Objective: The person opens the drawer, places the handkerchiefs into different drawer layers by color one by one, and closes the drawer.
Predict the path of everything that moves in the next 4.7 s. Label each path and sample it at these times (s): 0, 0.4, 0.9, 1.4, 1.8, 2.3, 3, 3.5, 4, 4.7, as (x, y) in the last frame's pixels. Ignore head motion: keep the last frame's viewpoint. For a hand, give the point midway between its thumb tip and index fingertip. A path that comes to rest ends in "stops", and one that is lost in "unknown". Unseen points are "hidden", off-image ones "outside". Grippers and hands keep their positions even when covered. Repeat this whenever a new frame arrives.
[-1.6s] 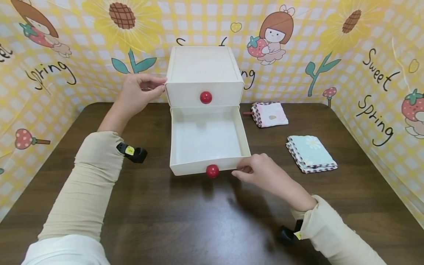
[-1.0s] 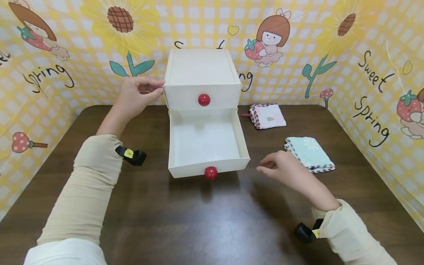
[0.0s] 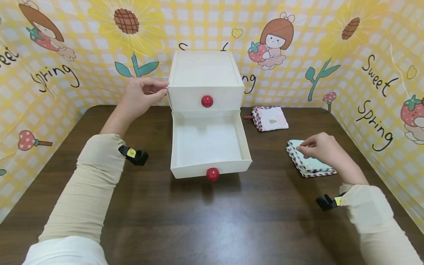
mint green daisy handkerchief: (307, 161) (307, 161) (307, 161) (307, 161) (307, 161) (307, 155) (309, 157) (313, 154) (309, 149) (302, 141)
right hand: (289, 149) (300, 143) (313, 142) (318, 148) (316, 152) (312, 157) (313, 151) (313, 143) (307, 135) (301, 128)

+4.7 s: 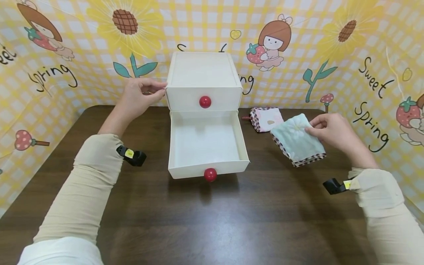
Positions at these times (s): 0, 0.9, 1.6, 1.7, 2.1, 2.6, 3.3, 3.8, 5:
mint green daisy handkerchief: (297, 140) (285, 125) (268, 110) (264, 109) (246, 107) (218, 112) (197, 127) (196, 135) (202, 142)
right hand: (299, 129) (288, 113) (273, 98) (269, 97) (251, 96) (224, 102) (200, 118) (203, 124) (211, 132)

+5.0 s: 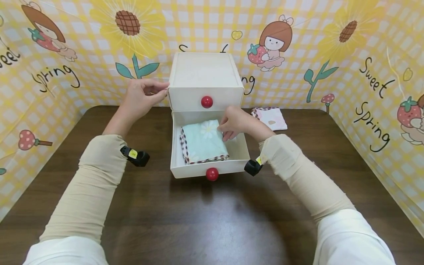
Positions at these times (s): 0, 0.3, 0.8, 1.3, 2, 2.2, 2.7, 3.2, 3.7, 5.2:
white drawer with red knob: (209, 166) (209, 166) (209, 166) (209, 166) (209, 166) (209, 166) (209, 166) (209, 166) (210, 166) (208, 158)
right hand: (212, 131) (215, 131) (221, 128) (223, 137) (219, 163) (218, 168) (215, 178) (215, 183) (210, 183) (207, 176)

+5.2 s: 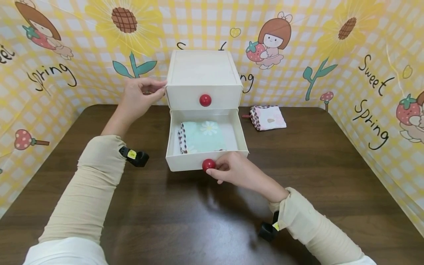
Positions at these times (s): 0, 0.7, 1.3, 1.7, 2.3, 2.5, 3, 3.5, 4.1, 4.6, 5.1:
white drawer with red knob: (207, 157) (207, 151) (207, 147) (207, 144) (207, 141) (207, 140) (207, 136) (206, 133) (205, 129) (205, 127) (205, 125)
right hand: (205, 175) (206, 169) (206, 163) (205, 160) (205, 156) (204, 155) (204, 151) (203, 147) (201, 143) (201, 140) (200, 137)

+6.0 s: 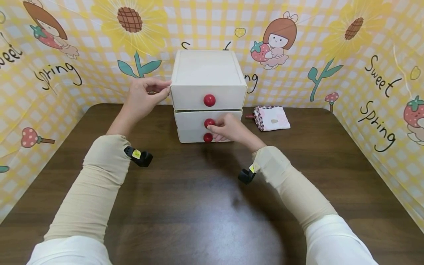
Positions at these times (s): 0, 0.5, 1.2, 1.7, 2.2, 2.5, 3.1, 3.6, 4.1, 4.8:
right hand: (204, 132) (204, 130) (203, 133) (206, 138) (204, 142) (202, 143) (201, 142) (201, 142) (201, 143) (203, 146)

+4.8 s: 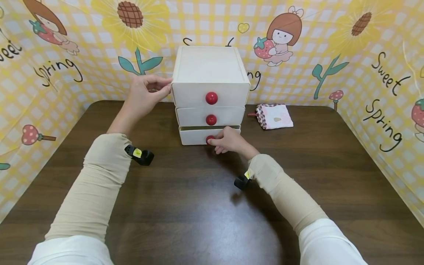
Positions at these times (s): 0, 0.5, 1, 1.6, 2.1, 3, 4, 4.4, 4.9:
white drawer with red knob: (209, 136) (210, 137) (210, 140) (210, 142) (211, 144) (211, 146) (211, 150) stops
right hand: (204, 145) (204, 147) (205, 151) (207, 156) (207, 160) (207, 162) (209, 171) (209, 176) (207, 178)

